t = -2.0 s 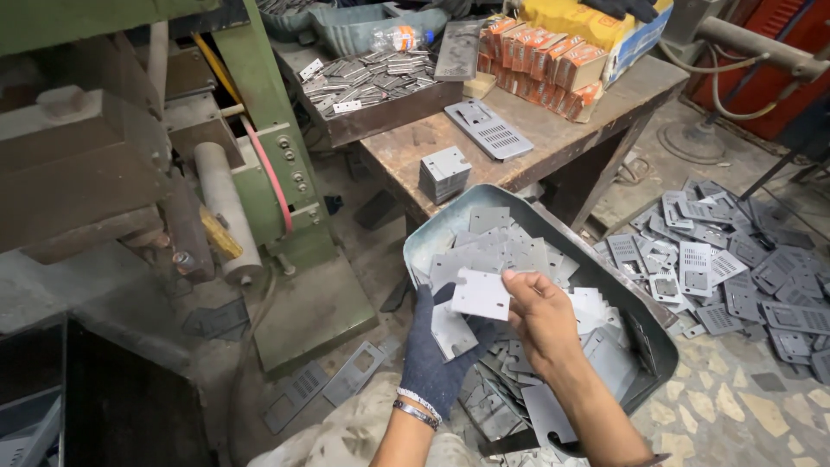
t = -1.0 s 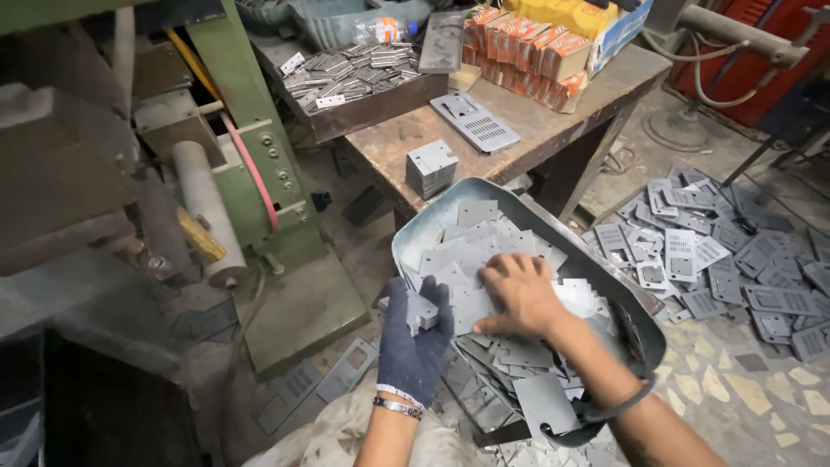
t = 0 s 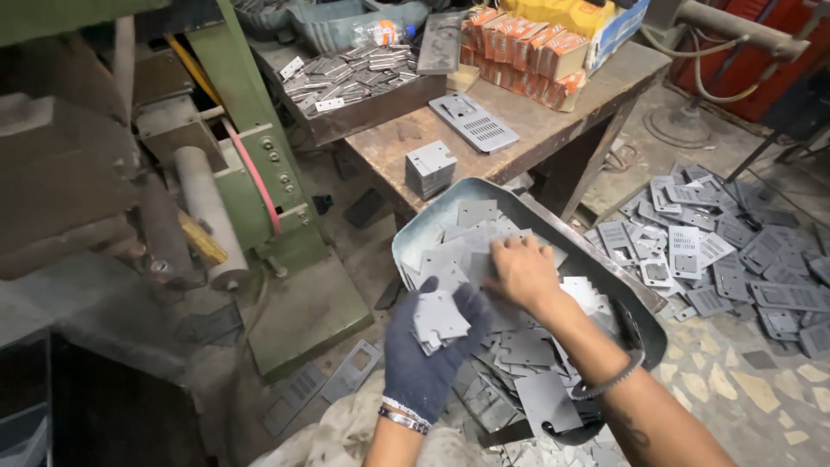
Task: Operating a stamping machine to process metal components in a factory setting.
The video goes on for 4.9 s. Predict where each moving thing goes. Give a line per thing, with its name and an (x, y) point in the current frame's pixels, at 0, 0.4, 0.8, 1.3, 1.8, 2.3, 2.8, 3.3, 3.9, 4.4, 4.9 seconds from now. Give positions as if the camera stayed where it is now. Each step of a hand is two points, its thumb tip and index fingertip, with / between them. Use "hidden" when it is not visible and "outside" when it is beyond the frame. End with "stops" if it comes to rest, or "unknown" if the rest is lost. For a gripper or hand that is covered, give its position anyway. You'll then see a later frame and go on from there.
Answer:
bunch of small square metal plates: (440, 319) (429, 325) (415, 322) (437, 337) (443, 332) (448, 320) (440, 305) (435, 259) (422, 151) (423, 160) (423, 158)
small square notched metal plate: (485, 269) (444, 276) (430, 321) hidden hidden hidden hidden hidden hidden hidden hidden
left hand: (413, 293)/(436, 282) (393, 289)/(439, 280) (415, 298)/(424, 298) (411, 299)/(440, 294) (417, 289)/(447, 288) (442, 322)/(448, 312) (448, 307)/(437, 294) (449, 274)/(444, 259) (443, 307)/(449, 295) stops
right hand: (487, 272)/(491, 246) (458, 270)/(462, 255) (445, 328)/(459, 327) (439, 381)/(416, 284) (451, 370)/(428, 283) (460, 352)/(440, 268) (450, 354)/(441, 259) (460, 278)/(441, 244) (445, 170)/(421, 142) (445, 183)/(410, 148) (416, 182)/(443, 142)

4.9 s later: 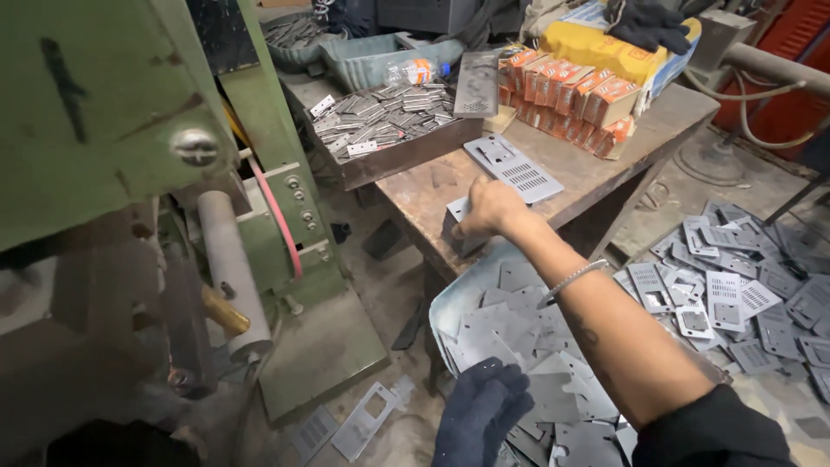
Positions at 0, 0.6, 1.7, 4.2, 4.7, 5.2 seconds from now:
teal plastic tub of metal plates: (571, 371) (572, 380) (656, 342) hidden hidden hidden
left hand: (494, 387)/(496, 366) (493, 400)/(474, 391) (612, 360)/(602, 353) outside outside outside
right hand: (456, 235)/(485, 191) (597, 353)/(624, 318) (705, 297)/(711, 290) unknown

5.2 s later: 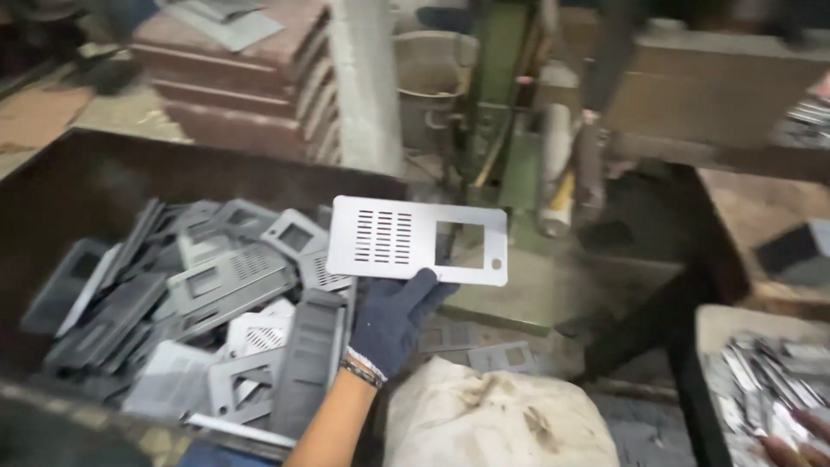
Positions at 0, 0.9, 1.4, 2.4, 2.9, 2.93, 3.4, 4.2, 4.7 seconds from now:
vented metal panel with square window: (418, 241) (538, 300) (544, 318) (544, 302) (547, 308) (547, 308) (544, 307) (542, 285) (555, 224)
small metal hinge: hidden (613, 305) (581, 357) (582, 342) (585, 351) (586, 351) (584, 352) (587, 325) (609, 257)
left hand: (428, 275)/(429, 251) (552, 348)/(559, 325) (548, 367)/(553, 353) (541, 340)/(545, 319) (535, 337)/(539, 323) (535, 338)/(540, 323) (531, 343)/(535, 328) (532, 320)/(537, 305) (552, 259)/(548, 242)

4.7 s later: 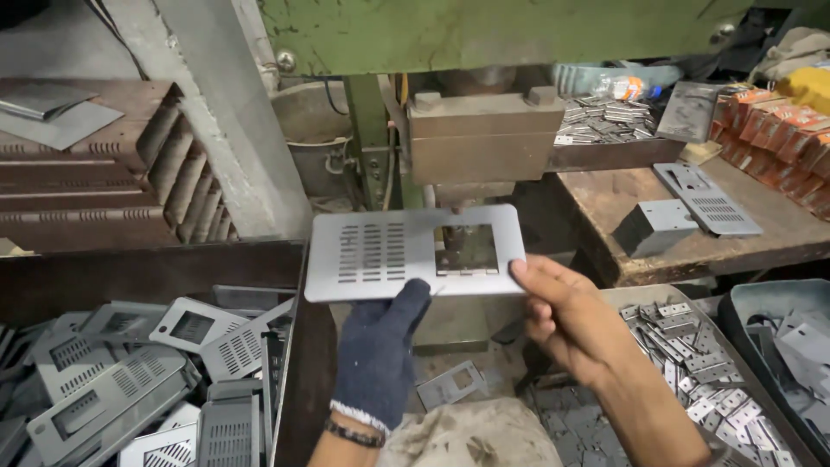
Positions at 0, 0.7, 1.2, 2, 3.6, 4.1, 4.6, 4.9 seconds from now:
vented metal panel with square window: (415, 253) (417, 214) (416, 212) (428, 213) hidden (447, 343) (482, 341) (488, 354)
small metal hinge: (467, 271) hidden hidden hidden hidden (428, 375) (451, 362) (455, 371)
small square notched metal plate: hidden hidden hidden (661, 212) (667, 206) (477, 343) (480, 375) (485, 390)
left hand: (417, 288)/(415, 270) (416, 234)/(410, 231) (385, 248)/(386, 234) (393, 235)/(390, 227) unknown
right hand: (522, 266)/(512, 269) (512, 216)/(511, 220) (515, 218)/(514, 223) (529, 221)/(522, 221) (647, 220)/(691, 216) (486, 375)/(508, 304) (517, 353)/(506, 337) (512, 371)/(508, 360)

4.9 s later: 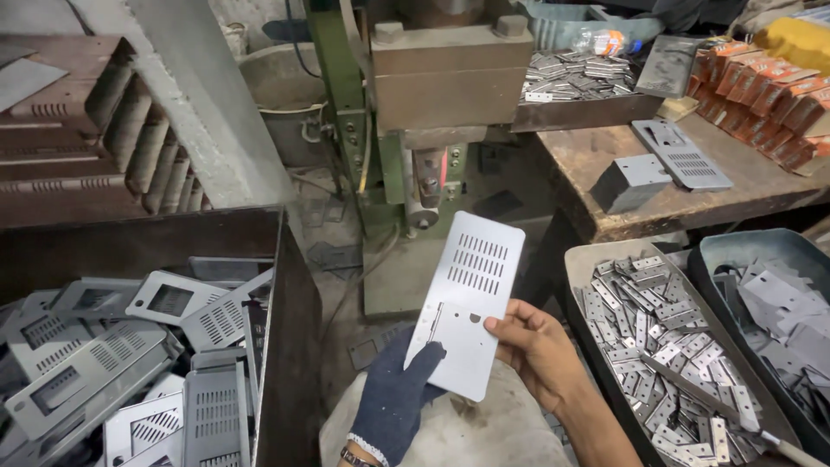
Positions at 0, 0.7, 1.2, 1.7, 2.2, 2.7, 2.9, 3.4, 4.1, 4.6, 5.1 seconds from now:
vented metal panel with square window: (466, 305) (456, 301) (459, 300) (464, 297) (501, 232) (489, 225) (475, 197) (450, 183) (452, 181) (455, 179) (453, 189)
small metal hinge: (433, 323) (424, 323) (425, 324) (430, 318) (461, 250) (452, 242) (443, 209) (423, 184) (424, 182) (425, 181) (426, 194)
small square notched metal plate: (463, 339) (454, 334) (455, 336) (460, 330) (494, 267) (487, 256) (479, 222) (461, 195) stops
left hand: (434, 345)/(440, 333) (425, 347)/(432, 336) (428, 350)/(432, 333) (430, 343)/(437, 326) (463, 278)/(472, 277) (454, 269)/(464, 265) (446, 235)/(454, 229) (435, 201)/(437, 193) (437, 199)/(438, 189) (439, 199)/(439, 188) (446, 213)/(432, 192)
right hand: (489, 320)/(486, 310) (484, 319)/(480, 312) (484, 321)/(480, 309) (488, 318)/(485, 308) (534, 253)/(528, 242) (522, 240)/(516, 235) (513, 201)/(512, 201) (482, 165)/(481, 160) (479, 165)/(487, 160) (481, 162)/(479, 160) (483, 167)/(485, 165)

